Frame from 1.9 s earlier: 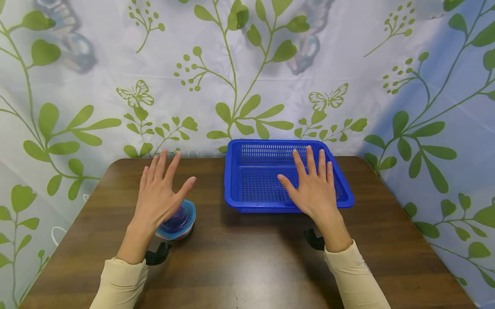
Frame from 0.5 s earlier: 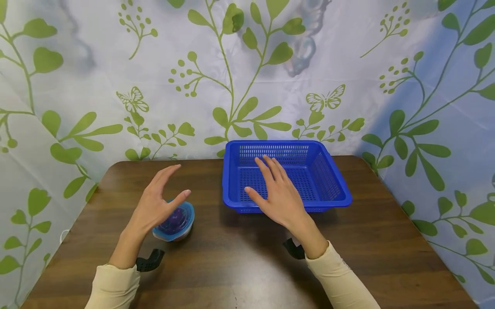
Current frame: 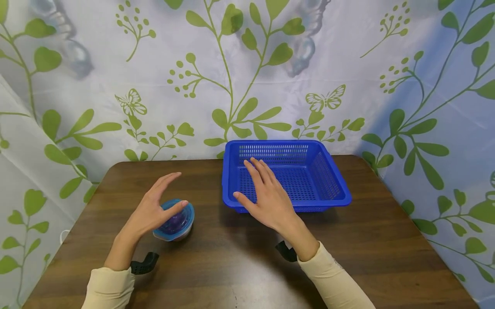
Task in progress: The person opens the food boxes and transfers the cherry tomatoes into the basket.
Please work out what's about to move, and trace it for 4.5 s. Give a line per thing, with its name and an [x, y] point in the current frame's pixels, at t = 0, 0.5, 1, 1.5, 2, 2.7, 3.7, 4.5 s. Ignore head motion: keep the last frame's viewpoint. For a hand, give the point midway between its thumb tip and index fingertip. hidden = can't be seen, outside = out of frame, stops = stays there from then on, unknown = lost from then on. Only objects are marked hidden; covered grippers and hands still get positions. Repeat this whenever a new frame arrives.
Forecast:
left hand: [186, 189] [182, 203] [180, 214] [177, 218] [173, 217] [173, 223] stops
right hand: [243, 178] [235, 189] [224, 201] [210, 209] [201, 211] [193, 219] [178, 233] [173, 235]

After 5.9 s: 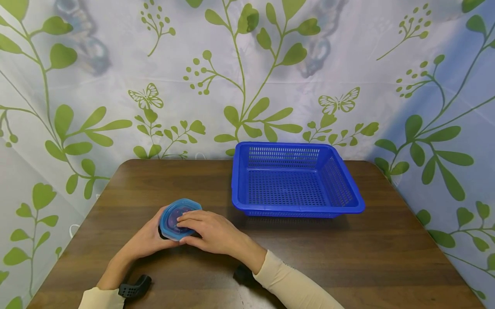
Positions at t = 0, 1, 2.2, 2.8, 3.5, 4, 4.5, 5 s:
translucent blue food box lid: [181, 219] [181, 219] [181, 215] [180, 215] [180, 214] [183, 211] [189, 206] [191, 208]
right hand: [181, 235] [181, 234] [180, 231] [182, 229] [185, 226] [189, 223] [196, 217] [199, 221]

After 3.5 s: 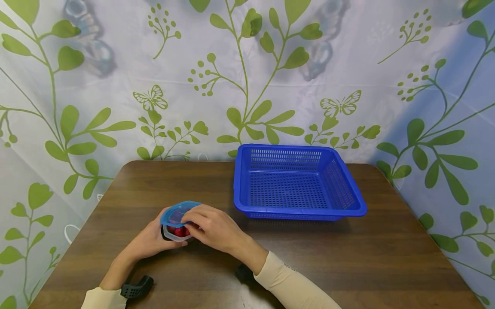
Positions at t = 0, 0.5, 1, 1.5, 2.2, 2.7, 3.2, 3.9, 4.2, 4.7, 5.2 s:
translucent blue food box lid: [183, 214] [185, 211] [191, 206] [193, 208] [188, 218] [193, 225] [197, 231] [207, 238] [210, 237] [217, 234] [219, 244]
right hand: [187, 226] [191, 222] [198, 217] [201, 220] [198, 232] [203, 239] [208, 244] [218, 251] [222, 251] [229, 247] [229, 256]

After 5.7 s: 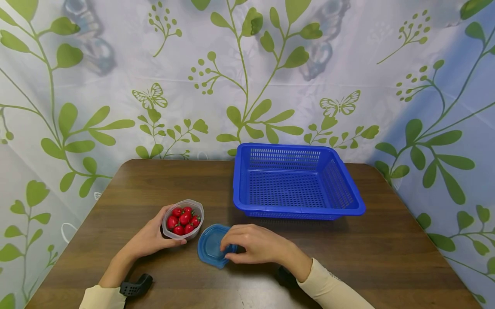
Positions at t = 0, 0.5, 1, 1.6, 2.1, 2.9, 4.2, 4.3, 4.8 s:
right hand: [228, 256] [224, 252] [216, 243] [204, 235] [197, 224] [187, 220] [183, 218] stops

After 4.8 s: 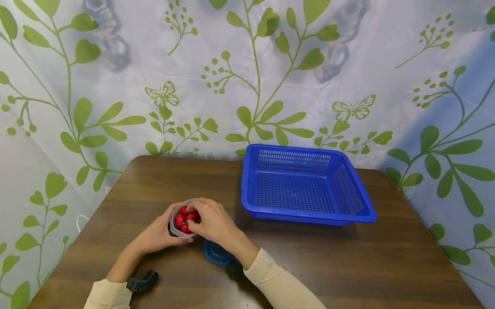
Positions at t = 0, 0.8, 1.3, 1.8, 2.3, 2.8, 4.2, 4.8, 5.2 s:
red cherry tomato: [191, 217] [192, 213] [198, 205] [212, 193] [228, 184] [245, 177] [271, 179] [259, 203] [259, 203]
right hand: [191, 217] [190, 214] [196, 207] [211, 194] [227, 184] [246, 176] [270, 178] stops

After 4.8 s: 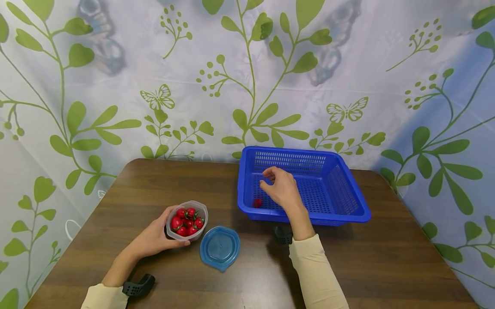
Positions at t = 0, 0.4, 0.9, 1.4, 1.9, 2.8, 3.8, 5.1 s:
right hand: [265, 179] [262, 179] [257, 178] [245, 181] [233, 187] [212, 200] [190, 221] [181, 228]

